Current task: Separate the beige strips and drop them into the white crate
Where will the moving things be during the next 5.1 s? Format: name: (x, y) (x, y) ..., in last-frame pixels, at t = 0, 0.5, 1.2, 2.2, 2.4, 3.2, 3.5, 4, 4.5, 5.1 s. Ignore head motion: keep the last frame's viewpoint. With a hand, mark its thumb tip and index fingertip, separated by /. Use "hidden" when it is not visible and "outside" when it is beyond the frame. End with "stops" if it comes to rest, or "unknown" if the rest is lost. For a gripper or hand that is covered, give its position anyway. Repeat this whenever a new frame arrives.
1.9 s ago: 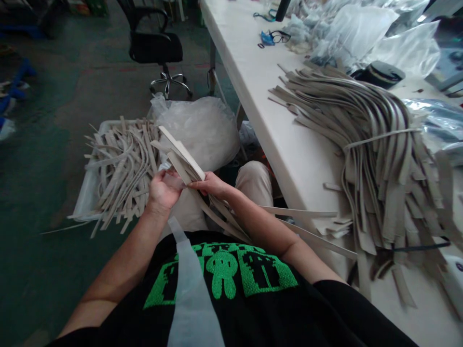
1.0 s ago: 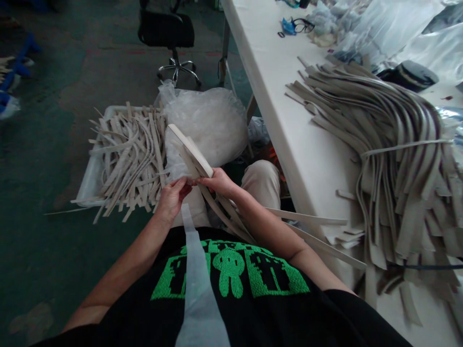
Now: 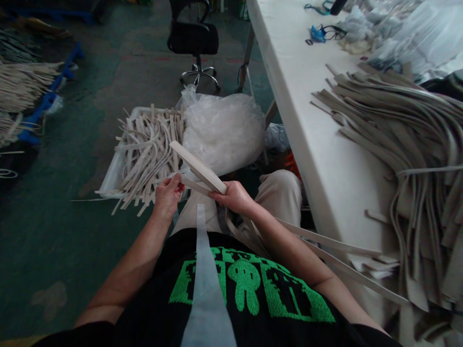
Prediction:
bunch of beige strips: (218, 186) (219, 185) (218, 187) (213, 191) (215, 189) (210, 190) (214, 187) (213, 191) (213, 191) (213, 197)
single beige strip: (198, 187) (200, 185) (199, 187) (195, 189) (197, 188) (192, 193) (191, 190) (192, 191) (192, 193) (191, 203)
clear plastic sleeve: (183, 176) (182, 177) (179, 179) (174, 181) (176, 182) (173, 189) (176, 185) (175, 185) (178, 189) (167, 195)
left hand: (181, 174)/(177, 180) (180, 174)/(177, 181) (182, 176)/(179, 182) (180, 178)/(177, 184) (184, 180)/(181, 186) (180, 187)/(178, 191) (171, 183)/(172, 188) (171, 180)/(173, 190) (177, 184)/(176, 192) (182, 198)/(177, 203)
right hand: (208, 195)/(214, 198) (209, 193)/(215, 197) (208, 194)/(213, 197) (208, 197)/(211, 197) (208, 196)/(211, 196) (201, 200)/(206, 203) (205, 198)/(209, 201) (204, 200)/(212, 204) (204, 201)/(210, 204) (206, 211)/(210, 213)

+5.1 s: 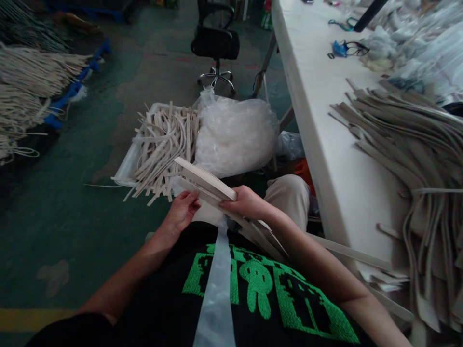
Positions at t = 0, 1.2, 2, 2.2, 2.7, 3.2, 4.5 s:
bunch of beige strips: (228, 194) (221, 192) (230, 192) (225, 187) (238, 193) (236, 194) (238, 183)
single beige strip: (206, 197) (203, 197) (208, 192) (209, 188) (216, 196) (216, 195) (246, 214)
clear plastic sleeve: (184, 186) (185, 187) (189, 179) (197, 177) (198, 185) (205, 191) (238, 206)
left hand: (199, 191)/(192, 195) (203, 197)/(196, 198) (204, 189)/(194, 190) (212, 191)/(202, 191) (205, 189)/(199, 194) (213, 199)/(204, 195) (231, 206)/(232, 212)
right hand: (221, 206)/(224, 208) (212, 206)/(217, 207) (219, 203)/(217, 203) (219, 199)/(218, 201) (228, 205)/(228, 206) (226, 206)/(227, 208) (224, 197)/(221, 197)

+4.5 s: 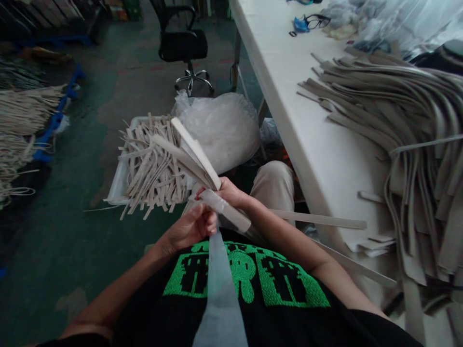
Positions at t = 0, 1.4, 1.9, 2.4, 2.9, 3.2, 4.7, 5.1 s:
bunch of beige strips: (213, 179) (215, 173) (231, 166) (242, 157) (231, 163) (230, 165) (238, 151) (230, 149)
single beige strip: (224, 208) (192, 176) (203, 194) (200, 196) (105, 190) (141, 135) (159, 168) (156, 152)
clear plastic sleeve: (216, 202) (186, 168) (198, 202) (190, 205) (105, 190) (141, 135) (159, 168) (156, 152)
clear plastic sleeve: (220, 284) (220, 284) (220, 284) (220, 284) (220, 284) (220, 284) (220, 284) (212, 252)
right hand: (199, 197)/(200, 197) (202, 178)/(208, 184) (213, 167)/(222, 177) (224, 160)/(232, 170) (218, 164)/(221, 173) (217, 165)/(220, 174) (225, 151)/(226, 167) (222, 149)/(224, 159)

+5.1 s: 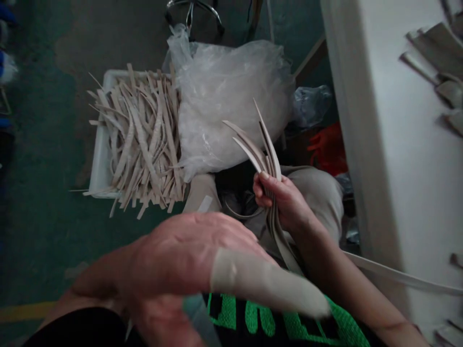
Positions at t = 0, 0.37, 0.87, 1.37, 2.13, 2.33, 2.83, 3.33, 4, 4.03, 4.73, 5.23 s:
bunch of beige strips: (271, 170) (274, 182) (270, 206) (253, 239) (248, 209) (257, 210) (262, 232) (260, 230) (238, 218) (239, 215) (246, 223) (243, 215)
clear plastic sleeve: (242, 346) (229, 294) (218, 247) (223, 254) (216, 215) (210, 220) (191, 255) (195, 247) (207, 226) (207, 226) (193, 227) (193, 222)
single beige strip: hidden hidden (242, 191) (199, 234) (221, 205) (224, 214) (212, 244) (209, 229) (202, 228) (203, 224) (210, 233) (211, 222)
right hand: (258, 172)/(254, 181) (258, 182)/(255, 188) (249, 207)/(252, 212) (227, 260)/(233, 250) (225, 229)/(235, 218) (237, 218)/(238, 213) (241, 259)/(245, 242) (236, 257)/(240, 238) (217, 234)/(222, 228) (218, 230)/(223, 226) (230, 241)/(234, 238) (234, 230)/(235, 227)

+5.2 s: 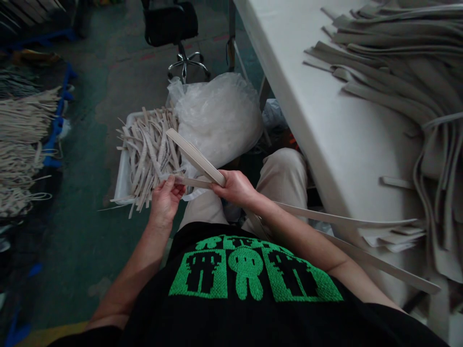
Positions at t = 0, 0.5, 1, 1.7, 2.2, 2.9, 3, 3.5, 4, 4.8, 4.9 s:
bunch of beige strips: (216, 176) (214, 178) (210, 184) (214, 178) (216, 178) (214, 176) (212, 178) (210, 180) (199, 182) (190, 195) (189, 194)
clear plastic sleeve: (182, 183) (178, 182) (177, 185) (176, 180) (177, 179) (180, 181) (181, 181) (174, 183) (155, 185) (145, 211) (151, 215)
single beige strip: (195, 183) (192, 182) (192, 185) (195, 180) (196, 180) (195, 183) (196, 184) (191, 187) (175, 189) (167, 208) (168, 207)
left hand: (175, 173)/(173, 181) (171, 175)/(171, 181) (172, 176)/(171, 184) (176, 175)/(178, 181) (169, 171)/(175, 179) (177, 177)/(182, 182) (187, 181)/(189, 184) (193, 188)/(187, 188) (169, 192)/(165, 191) (168, 214)/(170, 210) (169, 214)/(171, 211)
right hand: (211, 187)/(213, 187) (209, 187)/(213, 188) (205, 191)/(210, 192) (208, 184)/(212, 186) (208, 186)/(213, 187) (206, 185)/(208, 187) (205, 187)/(209, 188) (195, 193)/(202, 194) (189, 194)/(194, 198) (185, 208)/(192, 210) (184, 208)/(191, 211)

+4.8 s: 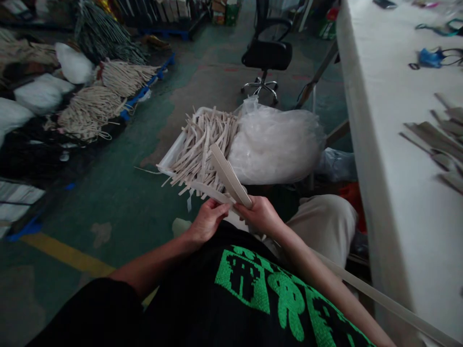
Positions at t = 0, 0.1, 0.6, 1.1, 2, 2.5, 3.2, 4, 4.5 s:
bunch of beige strips: (243, 198) (243, 196) (252, 202) (247, 197) (261, 198) (272, 192) (289, 192) (260, 191) (280, 187)
clear plastic sleeve: (208, 191) (211, 196) (217, 195) (226, 197) (234, 195) (248, 209) (264, 176) (240, 177) (244, 207)
single beige strip: (221, 198) (223, 197) (231, 204) (233, 201) (244, 202) (254, 216) (261, 169) (240, 177) (252, 202)
left hand: (227, 203)/(223, 201) (230, 204)/(225, 202) (229, 203)/(221, 203) (236, 204)/(229, 203) (242, 203)/(232, 202) (249, 209)/(234, 209) (237, 198)/(249, 213) (235, 162)/(243, 170) (269, 200)/(260, 205)
right hand: (235, 206)/(238, 211) (234, 205)/(237, 211) (237, 209)/(240, 216) (239, 206)/(241, 212) (248, 204)/(249, 209) (254, 196)/(250, 197) (278, 200)/(269, 207) (245, 196)/(246, 198) (264, 192)/(262, 193)

